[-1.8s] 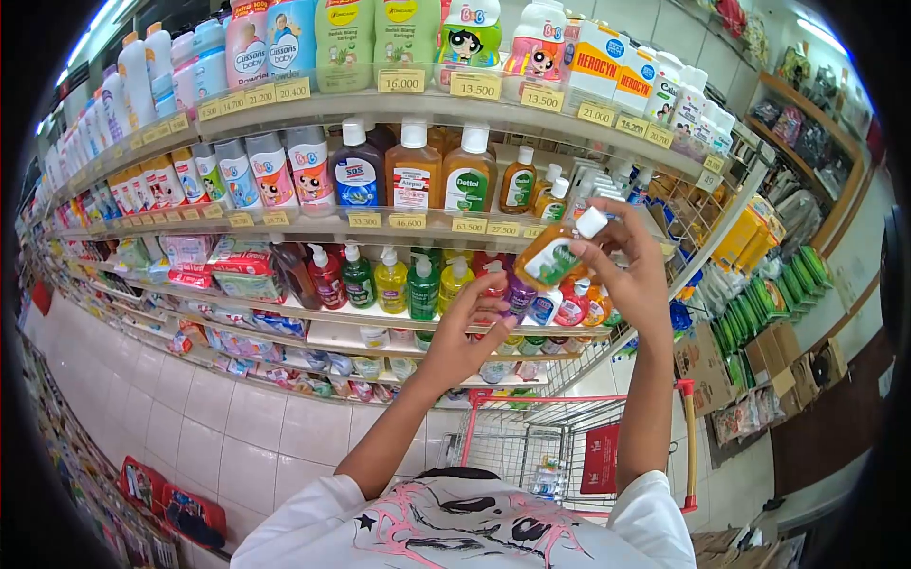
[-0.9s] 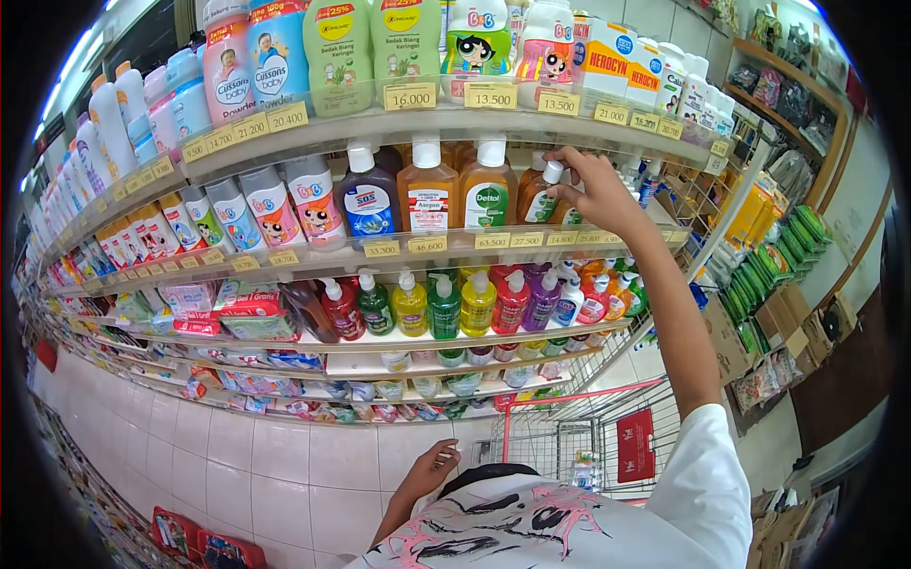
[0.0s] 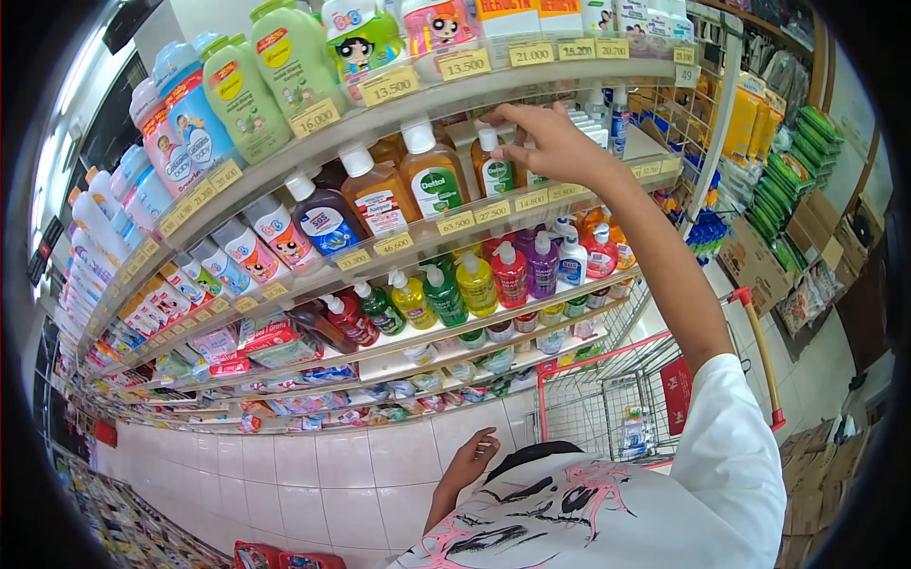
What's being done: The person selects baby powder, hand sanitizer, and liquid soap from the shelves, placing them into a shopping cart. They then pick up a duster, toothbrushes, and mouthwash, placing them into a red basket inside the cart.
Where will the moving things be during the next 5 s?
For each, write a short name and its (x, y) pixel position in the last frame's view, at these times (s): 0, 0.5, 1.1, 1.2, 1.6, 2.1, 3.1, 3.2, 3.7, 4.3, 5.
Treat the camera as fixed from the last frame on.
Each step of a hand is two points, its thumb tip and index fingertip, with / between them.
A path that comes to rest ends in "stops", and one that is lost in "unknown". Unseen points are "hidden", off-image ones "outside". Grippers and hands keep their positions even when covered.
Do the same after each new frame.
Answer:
white-capped sanitizer spray bottle: hidden hidden (644, 421) (638, 427) (632, 431) (634, 436) (676, 134) (666, 130) (654, 129) (625, 128) (645, 127)
wire shopping cart with red trim: (626, 405) (626, 405) (648, 423) (648, 425) (644, 418) (643, 413) (636, 382) (635, 383) (639, 381) (636, 384) (634, 387)
left hand: (497, 446)/(495, 430) (523, 440)/(513, 430) (552, 439)/(551, 428) (552, 442)/(550, 432) (554, 445)/(552, 436) (558, 445)/(556, 438) stops
right hand: (507, 153)/(494, 124) (669, 402)/(673, 398) (651, 409)/(657, 418) (647, 412)/(652, 424) (629, 437)/(632, 440) (624, 426)/(624, 421) (667, 132)/(672, 131) (657, 128)/(663, 129) (649, 118)/(649, 129) (621, 138)/(627, 125) (643, 153)/(651, 139)

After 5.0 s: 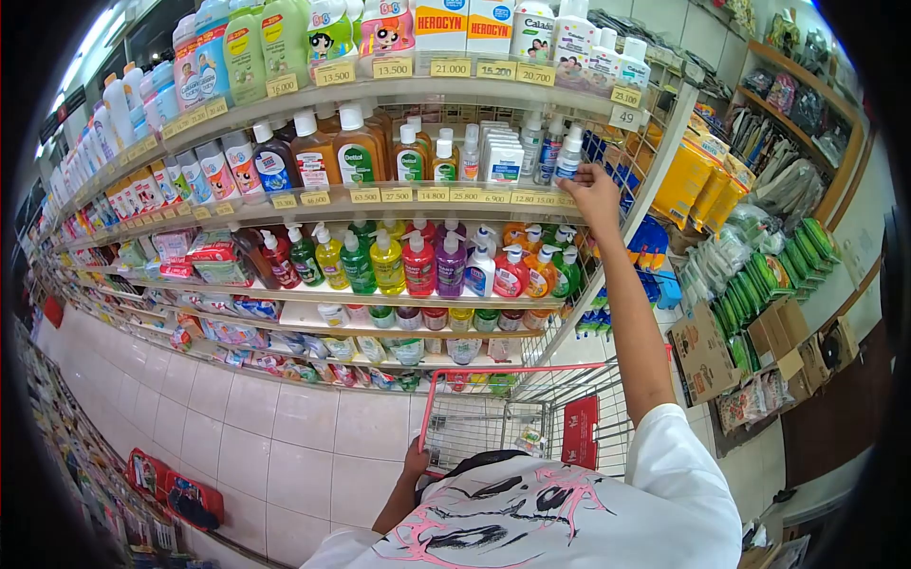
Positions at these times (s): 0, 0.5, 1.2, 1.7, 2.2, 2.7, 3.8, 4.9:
white-capped sanitizer spray bottle: (568, 158) (568, 158) (535, 150) stops
white-capped sanitizer spray bottle: hidden hidden hidden hidden hidden hidden (520, 439) (602, 165)
wire shopping cart with red trim: (527, 421) (528, 421) (526, 419) (526, 419) (527, 417) (527, 428) (531, 440) (538, 424)
left hand: (428, 450)/(425, 435) (428, 449)/(424, 434) (427, 448)/(423, 433) (425, 447)/(422, 430) (427, 445)/(423, 431) (424, 445)/(421, 430) (422, 444)/(423, 440) (472, 359)/(464, 338)
right hand: (559, 182)/(577, 173) (560, 176)/(580, 165) (530, 162)/(547, 155) (529, 167)/(549, 157) (531, 172)/(550, 172) (561, 266)/(565, 273) (525, 446)/(530, 436) (613, 163)/(625, 154)

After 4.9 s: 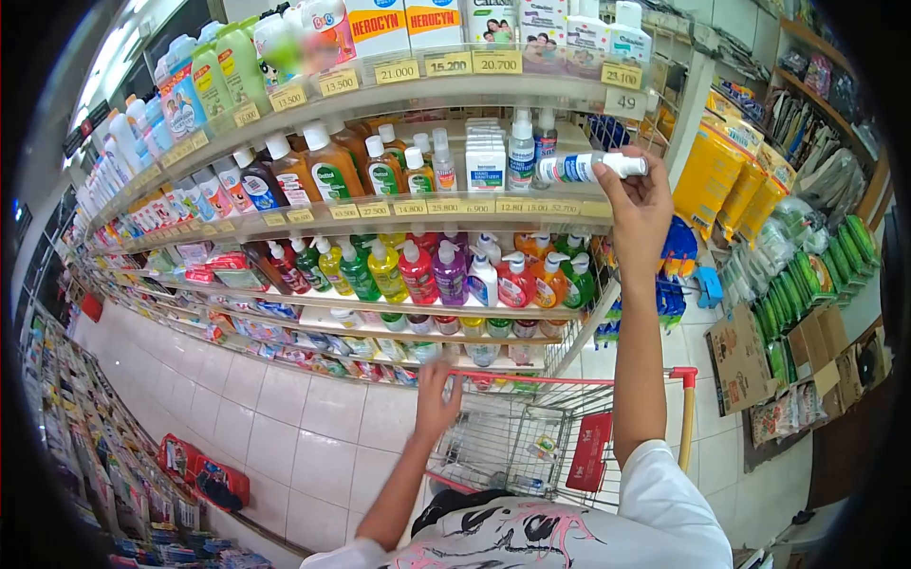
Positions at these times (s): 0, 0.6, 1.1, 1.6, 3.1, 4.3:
white-capped sanitizer spray bottle: (587, 168) (595, 180) (567, 164) (536, 158) hidden (520, 157)
blue-labelled sanitizer spray bottle: hidden hidden hidden hidden (526, 482) (606, 196)
left hand: (457, 380)/(448, 358) (533, 134)/(513, 106) (530, 120)/(517, 115) (528, 121)/(515, 112) outside (511, 373)/(493, 337)
right hand: (599, 165)/(618, 152) (612, 182)/(627, 164) (574, 160)/(595, 136) (537, 149)/(553, 134) (536, 488)/(536, 482) (585, 213)/(603, 186)

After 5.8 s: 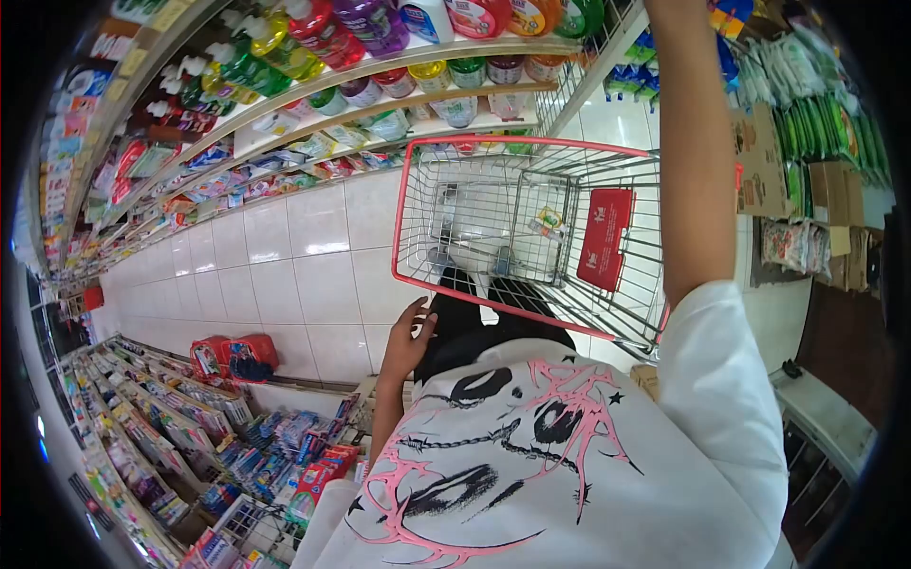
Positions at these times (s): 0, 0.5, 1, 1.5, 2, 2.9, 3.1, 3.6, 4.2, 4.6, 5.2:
small amber Dettol bottle: (548, 219) (549, 220) (551, 225) (473, 233) (371, 232) hidden hidden hidden hidden hidden hidden
clear sanitizer bottle with orange label: (541, 229) (540, 228) (493, 241) (409, 266) (356, 243) (306, 227) (306, 228) (320, 233) (329, 237) (334, 239) (340, 238)

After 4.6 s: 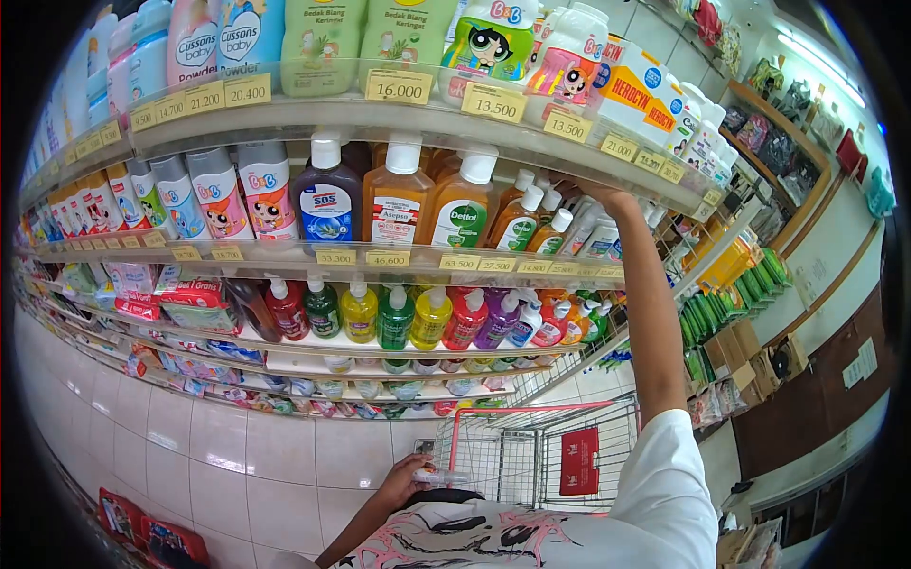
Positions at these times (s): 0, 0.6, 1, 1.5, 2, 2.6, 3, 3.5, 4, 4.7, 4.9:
clear sanitizer bottle with orange label: (440, 477) (444, 475) (444, 474) (437, 468) (465, 442) (545, 363) (632, 240) (589, 234) (585, 229) hidden hidden
clear sanitizer bottle with orange label: (581, 230) (580, 228) (579, 214) (574, 208) (578, 209) (578, 209) (578, 209) hidden hidden hidden hidden
left hand: (422, 460)/(430, 458) (427, 457)/(434, 456) (428, 456)/(437, 455) (424, 452)/(433, 450) (450, 424)/(459, 421) (504, 378)/(512, 361) (471, 428)/(477, 422) (405, 452)/(411, 451) (409, 455)/(414, 455) (450, 492)/(448, 473) (453, 506)/(453, 489)
right hand: (554, 173)/(555, 172) (593, 211)/(591, 192) (586, 206)/(585, 187) (586, 206)/(591, 186) (614, 230)/(620, 212) (561, 355)/(559, 345) (650, 236)/(656, 212) (601, 227)/(613, 203) (598, 228)/(604, 202) (660, 464)/(680, 459) (657, 465)/(671, 454)

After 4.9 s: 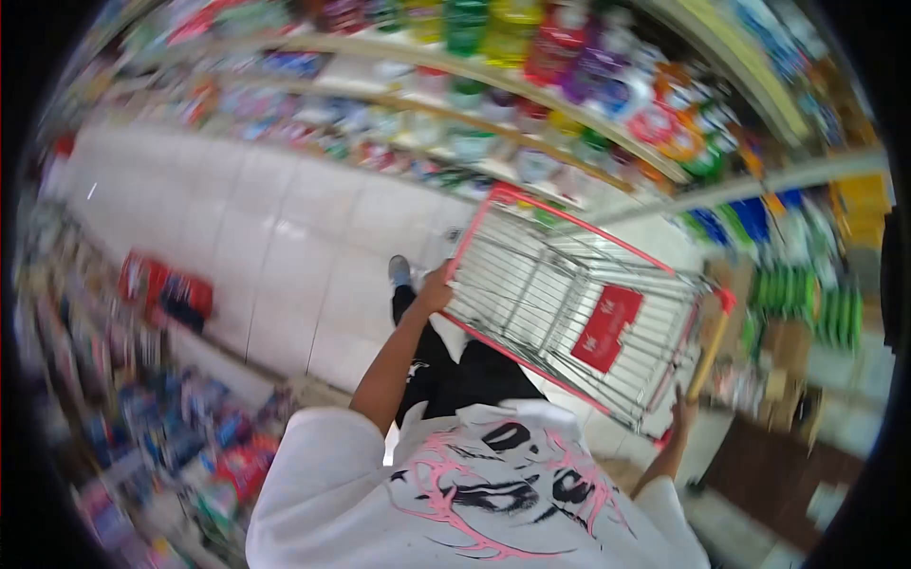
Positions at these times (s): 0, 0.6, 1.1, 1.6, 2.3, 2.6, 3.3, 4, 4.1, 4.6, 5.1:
wire shopping cart with red trim: (576, 313) (508, 349) (410, 350) (334, 325) (228, 253) (199, 225) (156, 200) (143, 189) stops
red basket with blue duster and toiletries: (184, 297) (184, 297) (184, 297) (184, 297) (184, 297) (184, 297) (184, 297) (184, 297) (184, 297) (184, 291) (152, 296)
left hand: (448, 286)/(458, 266) (379, 399)/(376, 390) (339, 445)/(336, 439) (336, 442)/(332, 439) (255, 380)/(250, 377) (215, 338)/(215, 336) (167, 243)/(167, 245) (174, 290)/(179, 287) (175, 325)/(180, 322) (176, 311)/(180, 316) (145, 323)/(146, 324)
right hand: (676, 388)/(694, 388) (673, 346)/(681, 336) (567, 286)/(581, 277) (382, 181)/(392, 151) (193, 128)/(200, 113) (158, 117)/(165, 104) (106, 137)/(104, 129) (111, 177)/(112, 167) (96, 224)/(97, 216) (181, 268)/(185, 263) (152, 269)/(154, 267)

